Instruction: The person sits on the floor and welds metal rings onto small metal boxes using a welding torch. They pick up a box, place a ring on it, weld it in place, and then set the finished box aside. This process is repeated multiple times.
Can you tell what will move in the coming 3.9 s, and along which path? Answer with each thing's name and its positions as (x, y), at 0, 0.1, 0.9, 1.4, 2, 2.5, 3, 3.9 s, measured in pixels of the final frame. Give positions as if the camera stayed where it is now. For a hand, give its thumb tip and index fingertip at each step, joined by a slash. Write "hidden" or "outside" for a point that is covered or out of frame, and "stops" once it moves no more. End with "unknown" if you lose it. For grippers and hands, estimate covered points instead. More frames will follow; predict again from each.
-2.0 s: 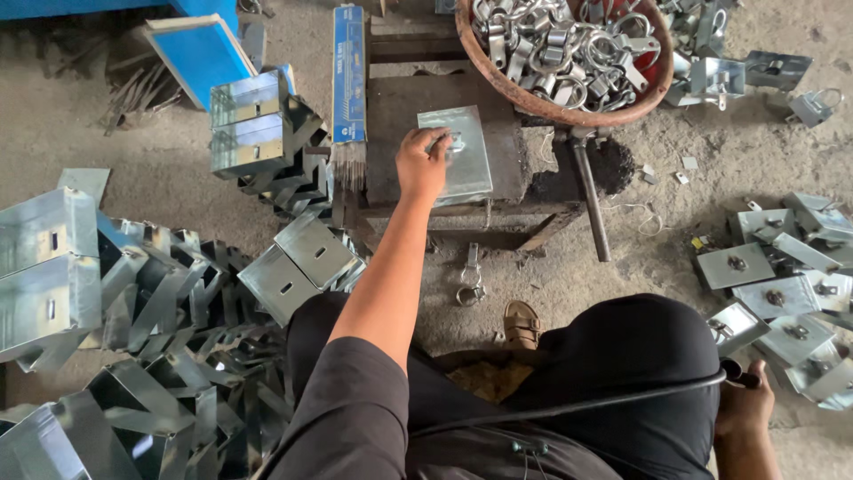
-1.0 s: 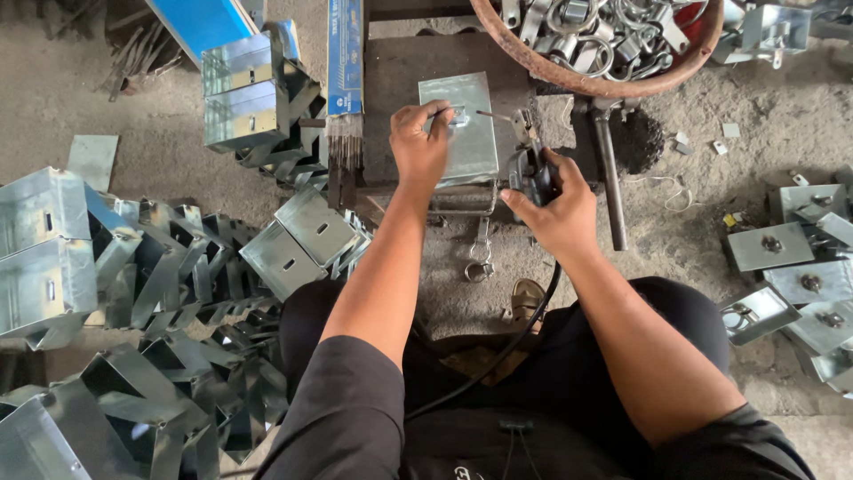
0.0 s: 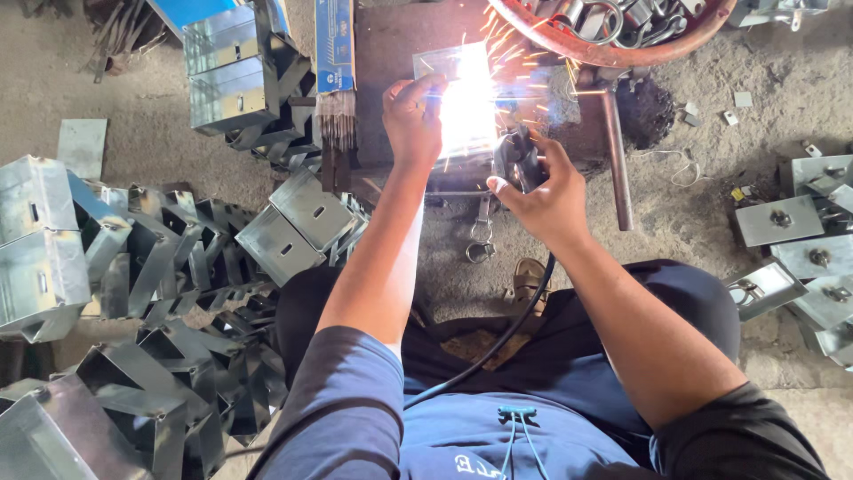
black welding torch: (518, 155) (518, 155) (542, 129) (574, 126) (617, 136) (610, 145) (559, 164) (545, 161)
slotted metal box: (456, 101) (456, 102) (455, 103) (445, 113) (449, 115) (490, 119) (472, 133) (474, 126)
metal ring with tab: hidden hidden hidden (443, 102) (444, 92) (477, 90) (473, 127) hidden
left hand: (441, 90)/(439, 80) (438, 93)/(438, 79) (440, 90)/(437, 81) (483, 162)/(405, 133) (396, 175)/(473, 166) (463, 163)/(420, 101) (423, 185)/(416, 92) (427, 177)/(421, 92)
right hand: (493, 182)/(530, 133) (493, 181)/(525, 138) (512, 155)/(552, 115) (555, 140)/(588, 107) (603, 148)/(631, 119) (597, 162)/(624, 130) (538, 190)/(569, 151) (530, 184)/(554, 143)

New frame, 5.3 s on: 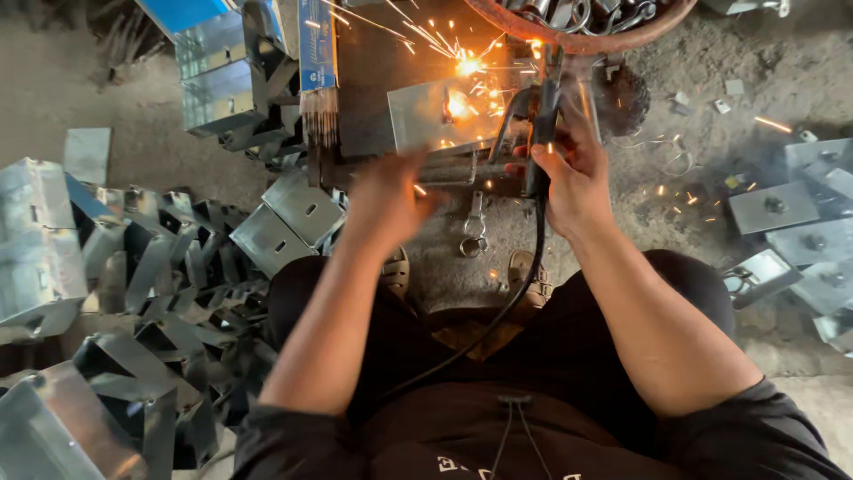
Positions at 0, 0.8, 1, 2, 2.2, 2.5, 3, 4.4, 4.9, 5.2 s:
black welding torch: (540, 120) (405, 179) (401, 177) (409, 173) (411, 173) (441, 144) (763, 272) hidden hidden hidden
slotted metal box: (64, 427) (64, 427) (64, 427) (64, 427) (64, 427) (64, 427) (64, 427) (64, 427) (64, 427) (97, 457)
left hand: (442, 205)/(425, 147) (472, 295)/(477, 247) (472, 295)/(478, 249) (472, 292)/(480, 245) (473, 291)/(480, 246) (469, 285)/(472, 234) (398, 185)/(377, 92) (347, 310)/(342, 259) (82, 400)/(53, 426) (124, 388)/(121, 415)
right hand: (530, 145)/(541, 102) (431, 204)/(424, 171) (430, 202)/(426, 171) (437, 196)/(435, 165) (439, 193)/(439, 164) (475, 173)/(492, 123) (817, 272)/(752, 247) (743, 134)/(744, 157) (552, 103)/(566, 118) (535, 99)/(548, 107)

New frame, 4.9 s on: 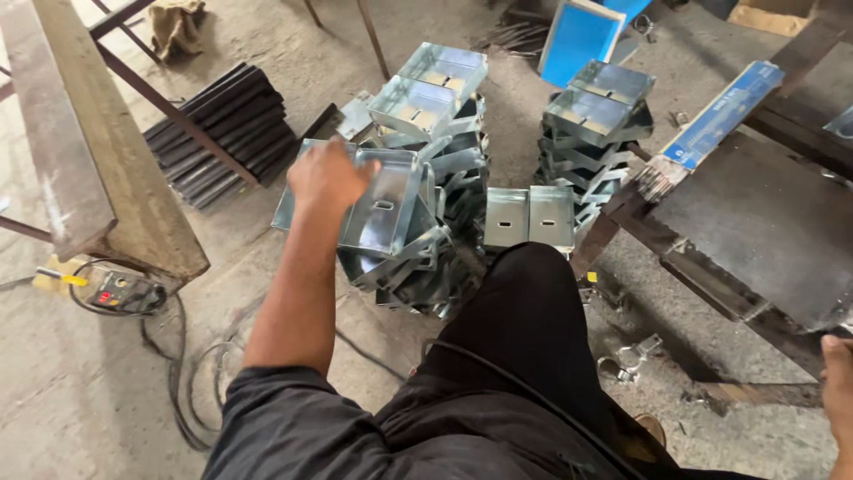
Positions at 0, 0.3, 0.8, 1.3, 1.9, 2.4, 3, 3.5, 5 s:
slotted metal box: (378, 203) (379, 205) (583, 215) (711, 292) (708, 294) (708, 294) (708, 294) (708, 294) (721, 284)
metal ring with tab: hidden hidden hidden hidden hidden outside (717, 237) (724, 249) (733, 255)
metal-handled hammer: (830, 376) (830, 376) (830, 376) (830, 376) (830, 376) (830, 376) (830, 376) outside outside
left hand: (379, 167)/(343, 162) (406, 187)/(371, 197) (554, 183)/(558, 196) (669, 261)/(678, 266) outside outside (738, 224)/(724, 217) (747, 232)/(734, 231) (755, 232)/(735, 231)
right hand: (824, 332)/(817, 352) (817, 316)/(816, 331) (787, 337)/(794, 339) (787, 340)/(794, 338) (762, 347)/(794, 331) (846, 365)/outside outside (827, 396)/outside (842, 392)/outside

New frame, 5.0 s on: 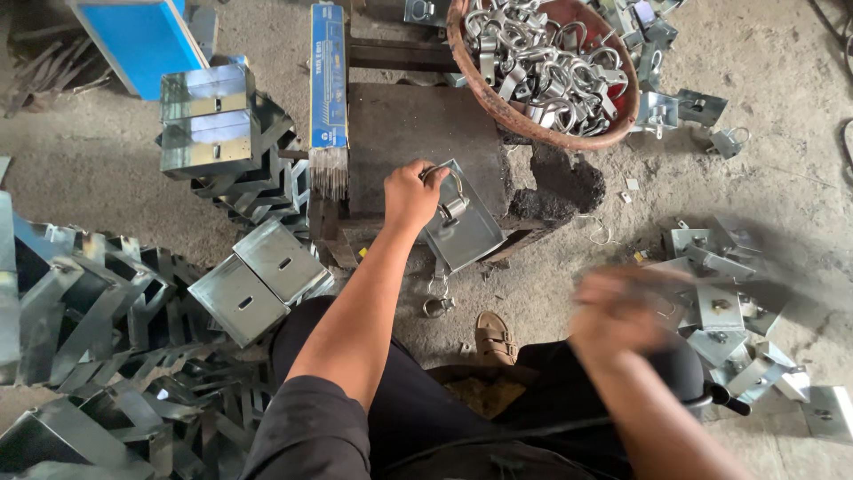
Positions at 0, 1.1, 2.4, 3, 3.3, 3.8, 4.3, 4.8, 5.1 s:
black welding torch: (720, 395) (720, 395) hidden (670, 370) (693, 307) (531, 211) (499, 208) stops
slotted metal box: (460, 220) (455, 217) (437, 179) (440, 176) (439, 175) stops
metal ring with tab: (448, 195) (444, 201) (439, 172) (444, 168) (443, 166) (442, 166) (441, 168) hidden hidden
metal-handled hammer: (693, 283) (598, 244) (559, 221) stops
left hand: (445, 168)/(434, 174) (426, 181)/(426, 174) (429, 160)/(430, 162) (433, 163)/(432, 155) (430, 163)/(428, 154) (426, 164)/(426, 157) stops
right hand: (575, 272)/(581, 259) (563, 277)/(571, 260) (631, 268)/(648, 240) (678, 362)/(640, 363) (728, 297)/(692, 285) (505, 217)/(520, 197) (470, 229)/(493, 203) (467, 234)/(488, 207) (465, 233)/(493, 199)

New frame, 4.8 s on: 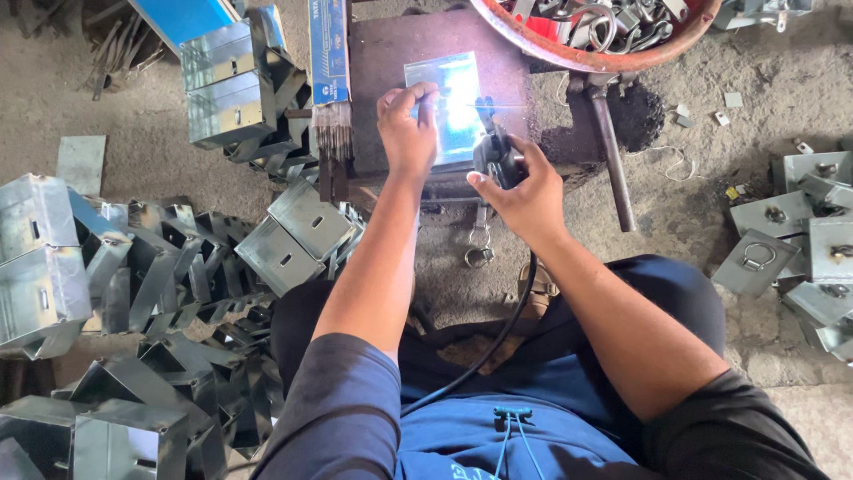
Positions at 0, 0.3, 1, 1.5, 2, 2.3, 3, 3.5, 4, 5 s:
black welding torch: (497, 155) (496, 157) (502, 166) (537, 129) (546, 143) (577, 155) (551, 183) (543, 186) (529, 175) (525, 172)
slotted metal box: (445, 108) (444, 109) (442, 111) (440, 112) (406, 112) (427, 127) (460, 143) (464, 133) (461, 133) (465, 126)
metal ring with tab: hidden hidden hidden (437, 101) (385, 104) (419, 104) (460, 136) hidden hidden hidden
left hand: (433, 97)/(432, 90) (433, 95)/(431, 88) (426, 97)/(428, 88) (414, 110)/(386, 94) (420, 147)/(358, 143) (376, 191)/(461, 181) (415, 197)/(397, 113) (408, 195)/(400, 115) (409, 191)/(398, 110) (417, 185)/(400, 92)
right hand: (474, 180)/(505, 144) (469, 180)/(507, 135) (477, 180)/(498, 152) (527, 139)/(541, 118) (533, 152)/(554, 129) (574, 146)/(576, 126) (520, 194)/(544, 169) (493, 194)/(520, 163) (491, 195)/(516, 167) (496, 186)/(518, 162)

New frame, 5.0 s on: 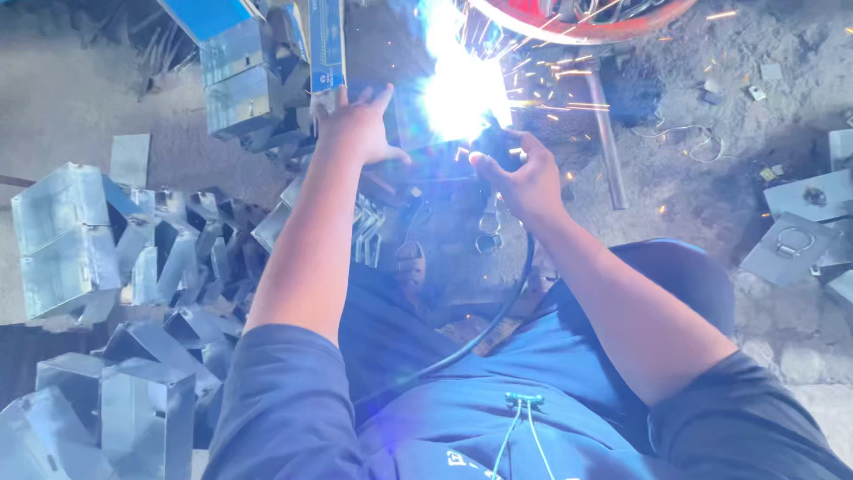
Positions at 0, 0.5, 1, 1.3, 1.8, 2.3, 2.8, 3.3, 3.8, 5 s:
black welding torch: (496, 144) (455, 167) (449, 165) (448, 162) (452, 161) (454, 160) (568, 104) (790, 344) (745, 383) hidden
slotted metal box: (450, 107) (441, 115) (441, 115) (441, 115) (441, 115) (441, 115) (441, 115) (457, 125) (618, 190) hidden
metal ring with tab: hidden (456, 104) (456, 104) (456, 104) (456, 104) (456, 104) (456, 104) (451, 116) (628, 202) hidden
left hand: (406, 166)/(387, 76) (494, 287)/(490, 242) (497, 288)/(501, 245) (496, 288)/(502, 243) (497, 288)/(501, 243) (495, 286)/(498, 240) (457, 224)/(456, 188) (424, 177)/(409, 81) (595, 221)/(669, 148) (190, 315)/(160, 321)
right hand: (479, 164)/(504, 140) (468, 205)/(468, 161) (457, 192)/(455, 158) (458, 188)/(457, 153) (462, 188)/(461, 152) (462, 186)/(462, 148) (580, 143)/(590, 79) outside/(821, 348) (808, 408)/(764, 427) (531, 102)/(540, 92)

